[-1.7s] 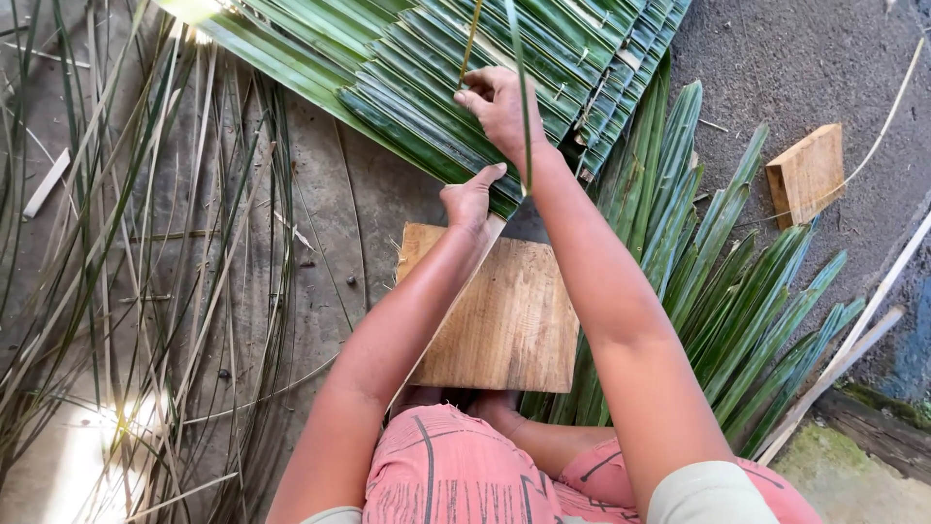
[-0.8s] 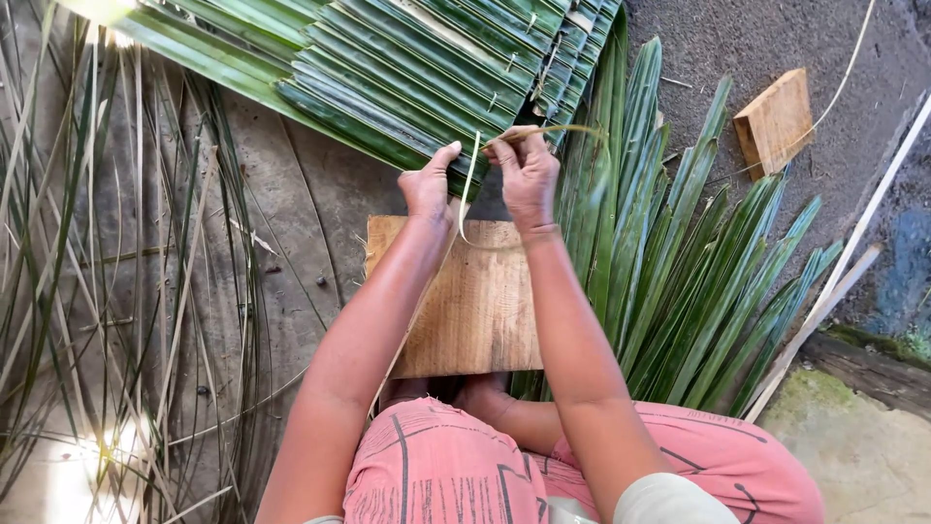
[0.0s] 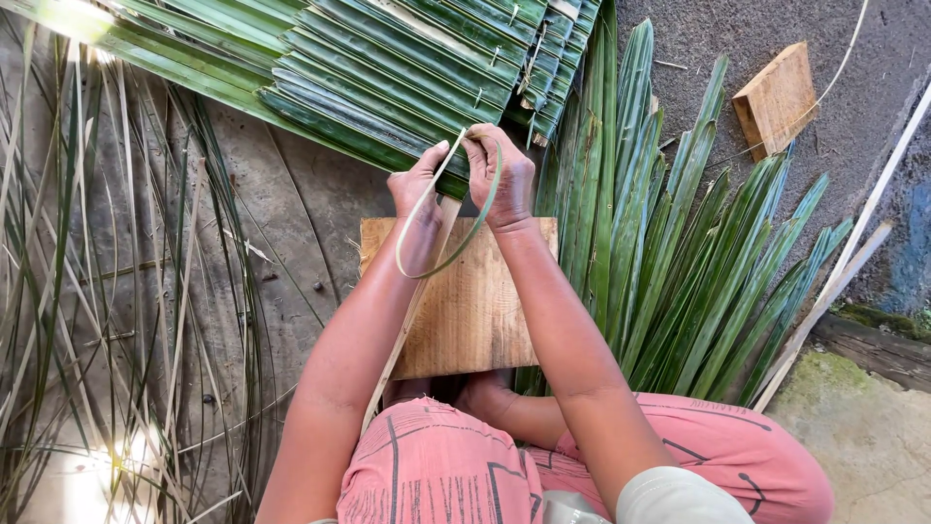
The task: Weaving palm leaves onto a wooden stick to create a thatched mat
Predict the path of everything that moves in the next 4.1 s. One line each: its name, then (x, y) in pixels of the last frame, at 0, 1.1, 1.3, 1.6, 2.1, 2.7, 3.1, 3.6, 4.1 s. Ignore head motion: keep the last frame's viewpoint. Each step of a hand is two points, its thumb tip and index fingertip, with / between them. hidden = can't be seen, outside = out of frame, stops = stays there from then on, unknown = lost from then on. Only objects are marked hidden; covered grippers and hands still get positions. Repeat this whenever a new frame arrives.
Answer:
palm-leaf thatch panel on a wooden stick: (393, 70) (404, 74) (411, 77) (408, 71) (407, 73) (409, 76) (408, 78) (416, 79) (403, 59)
thin green binding strip: (436, 271) (371, 235) (368, 242) (357, 223) (372, 226) (382, 232) (387, 233) (407, 240) (415, 235)
left hand: (448, 144)/(433, 153) (454, 135)/(438, 145) (458, 139)/(436, 156) (460, 129)/(439, 142) (466, 124)/(437, 143) (464, 137)/(443, 154) (459, 135)/(439, 148) (467, 140)/(448, 147) (445, 151)/(437, 161)
right hand: (463, 137)/(463, 138) (470, 160)/(471, 150) (463, 156)/(471, 148) (470, 194)/(473, 198) (473, 164)/(469, 170) (470, 165)/(468, 170) (472, 161)/(473, 167) (479, 170)/(483, 176) (446, 177)/(449, 173)

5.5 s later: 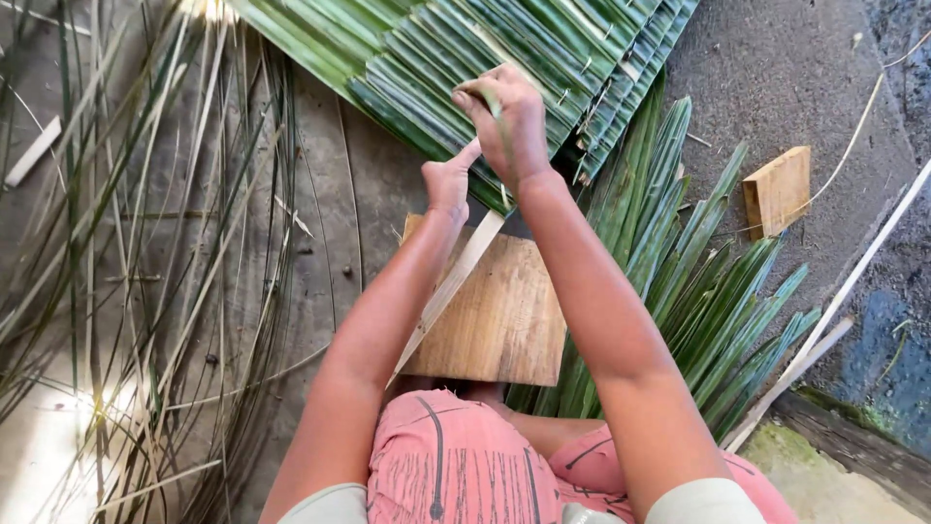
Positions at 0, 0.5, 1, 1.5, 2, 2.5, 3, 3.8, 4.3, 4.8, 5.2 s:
palm-leaf thatch panel on a wooden stick: (458, 65) (470, 41) (491, 25) (515, 43) (558, 70) (579, 77) (626, 97) outside outside stops
thin green binding strip: (502, 131) (500, 145) (449, 150) (476, 140) (453, 191) (522, 121) (502, 145) (475, 69) stops
left hand: (478, 142)/(469, 145) (475, 137)/(468, 139) (476, 140)/(468, 145) (506, 163)/(492, 168) (522, 169)/(502, 159) (526, 167)/(510, 170) (540, 170)/(515, 164) (522, 240)/(507, 224) (498, 286)/(489, 259) (643, 363)/(643, 332) (589, 289)/(574, 283)
right hand: (457, 99)/(456, 90) (446, 111)/(454, 112) (442, 108)/(443, 110) (512, 202)/(510, 181) (500, 236)/(494, 235) (542, 187)/(532, 228) (516, 228)/(502, 270) (511, 256)/(512, 244) (536, 322)/(534, 304) (624, 391)/(632, 373) (603, 359)/(616, 344)

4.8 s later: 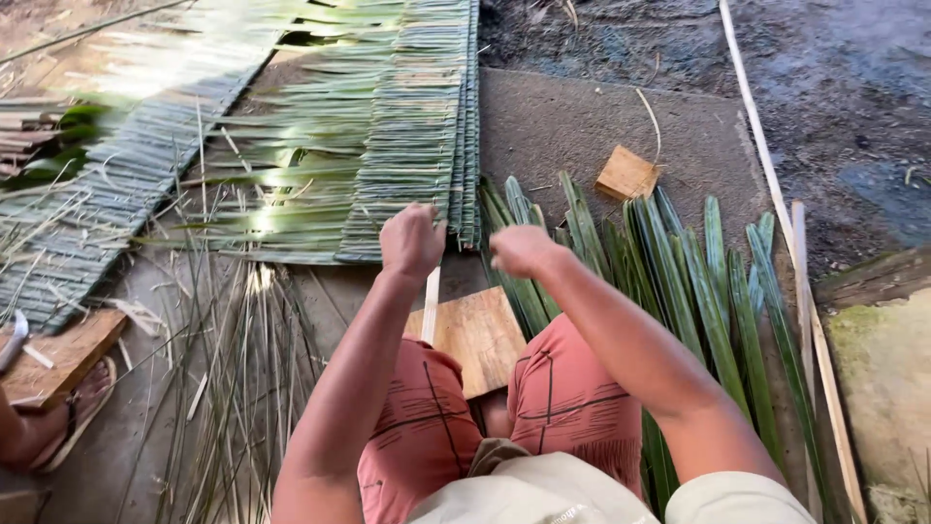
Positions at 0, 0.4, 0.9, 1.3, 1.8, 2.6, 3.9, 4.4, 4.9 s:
left hand: (444, 227)/(437, 217) (429, 231)/(424, 234) (430, 232)/(431, 240) (420, 270)/(417, 265) (436, 273)/(438, 251) (447, 259)/(444, 274) (452, 259)/(442, 238) stops
right hand: (495, 267)/(503, 260) (492, 270)/(502, 262) (467, 279)/(471, 270) (473, 292)/(478, 281) (473, 274)/(475, 266) (469, 282)/(475, 269) (515, 322)/(536, 305) (525, 315)/(532, 314) (529, 309)/(548, 312)

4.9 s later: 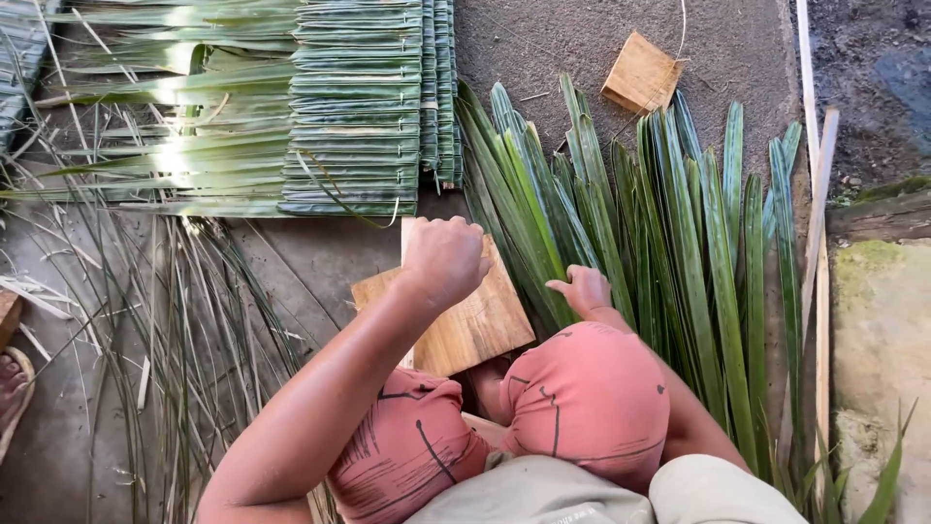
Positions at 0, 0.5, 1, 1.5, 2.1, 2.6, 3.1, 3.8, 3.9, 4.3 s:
long green palm leaf: (550, 269) (657, 179) (481, 270) (447, 252) (454, 250) (450, 246) (447, 247) (458, 243) (450, 239) (446, 240)
left hand: (484, 265)/(464, 245) (404, 317)/(392, 290) (389, 356)/(386, 328) (372, 253)/(377, 264) (394, 247)/(394, 253) (395, 245)/(396, 253) (417, 237)/(414, 245) (408, 238)/(411, 250) (405, 234)/(407, 244) (403, 231)/(405, 241)
right hand: (549, 285)/(571, 286) (633, 197)/(681, 189) (457, 283)/(440, 278) (442, 255)/(442, 252) (453, 244)/(454, 241) (450, 243)/(447, 237) (450, 246)/(450, 239) (464, 291)/(458, 294) (451, 280)/(449, 274) (441, 271)/(452, 273)

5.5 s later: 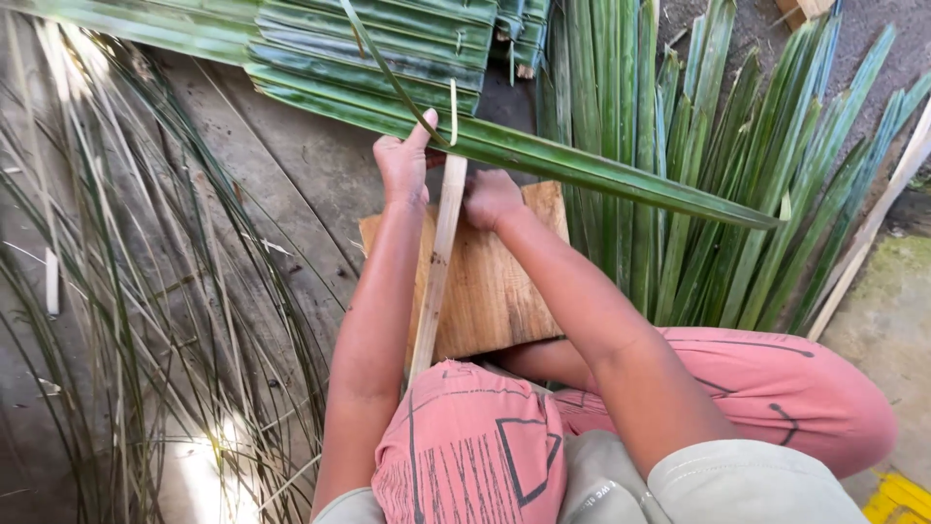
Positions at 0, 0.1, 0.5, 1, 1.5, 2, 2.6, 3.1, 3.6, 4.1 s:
long green palm leaf: (487, 143) (489, 141) (493, 135) (491, 139) (485, 133) (484, 132) (485, 141) (489, 168) (497, 172) (488, 152)
left hand: (430, 113)/(426, 126) (432, 114)/(427, 126) (428, 114)/(426, 126) (433, 112)/(429, 127) (433, 113)/(427, 124) (432, 111)/(427, 125) (428, 116)/(421, 127) (432, 144)/(424, 147) (436, 146)/(428, 152) (429, 126)/(425, 139)
right hand: (463, 195)/(474, 200) (470, 195)/(478, 200) (478, 185)/(481, 190) (484, 139)/(489, 133) (480, 132)/(487, 129) (480, 132)/(489, 129) (523, 376)/(523, 363) (506, 320)/(505, 312) (499, 307)/(495, 303) (505, 160)/(493, 149)

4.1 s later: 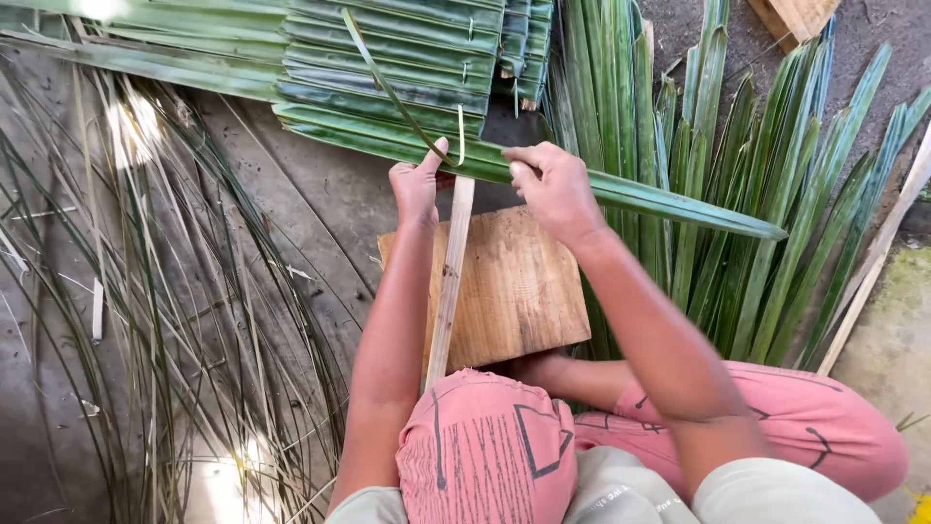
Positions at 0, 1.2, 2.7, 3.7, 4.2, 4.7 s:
thin green binding strip: (400, 106) (400, 106) (400, 106) (400, 106) (405, 76) (425, 58)
long green palm leaf: (498, 163) (481, 162) (379, 137) (374, 147) (368, 145) (371, 140)
left hand: (442, 141)/(438, 153) (433, 142)/(431, 154) (144, 165)/(133, 145) (412, 130)/(411, 149) (413, 128)/(412, 143) (415, 121)/(416, 140)
right hand: (514, 169)/(503, 158) (459, 156)/(471, 160) (460, 150)/(458, 145) (468, 129)/(470, 133) (463, 124)/(465, 113) (474, 123)/(478, 120)

